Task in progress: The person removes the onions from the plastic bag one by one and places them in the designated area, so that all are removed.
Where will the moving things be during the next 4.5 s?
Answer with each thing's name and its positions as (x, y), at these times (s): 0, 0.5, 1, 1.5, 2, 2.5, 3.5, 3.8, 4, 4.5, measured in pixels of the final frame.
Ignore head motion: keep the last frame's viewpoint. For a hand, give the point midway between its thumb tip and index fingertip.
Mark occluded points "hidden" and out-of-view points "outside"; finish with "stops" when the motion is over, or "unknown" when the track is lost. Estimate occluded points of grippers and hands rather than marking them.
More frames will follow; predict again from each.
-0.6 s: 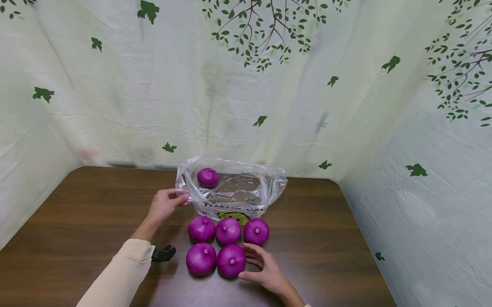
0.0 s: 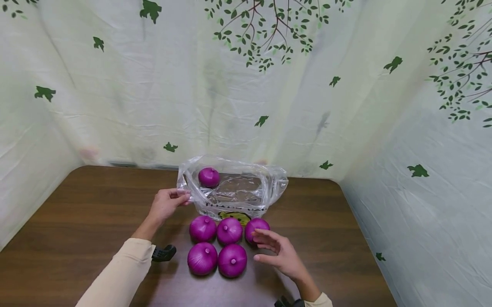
right hand: (247, 242) (245, 215) (246, 197) (237, 189) (230, 184) (222, 181) (214, 175) (211, 177) (208, 178) (206, 179)

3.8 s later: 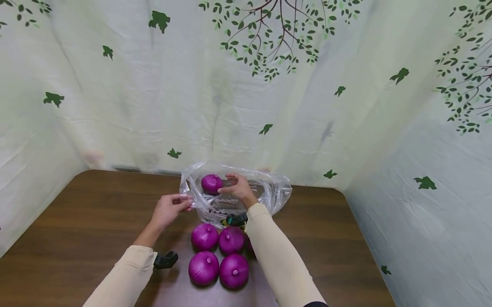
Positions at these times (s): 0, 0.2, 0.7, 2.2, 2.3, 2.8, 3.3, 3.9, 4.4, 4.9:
purple onion: (212, 184) (212, 184) (212, 185) (210, 185) (211, 185) (211, 186) (214, 187) (222, 189) (232, 196) (244, 208)
right hand: (215, 183) (211, 185) (209, 185) (205, 185) (206, 186) (206, 186) (207, 187) (214, 188) (225, 196) (236, 207)

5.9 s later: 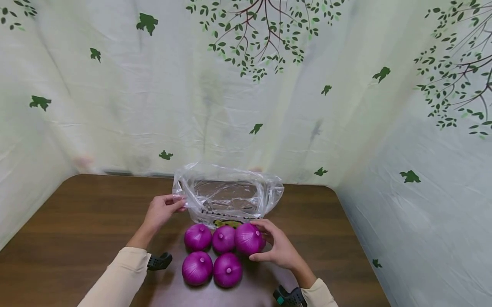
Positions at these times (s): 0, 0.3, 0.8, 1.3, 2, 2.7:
purple onion: (249, 239) (253, 248) (259, 263) (258, 267) stops
right hand: (242, 239) (247, 248) (254, 262) (253, 266) stops

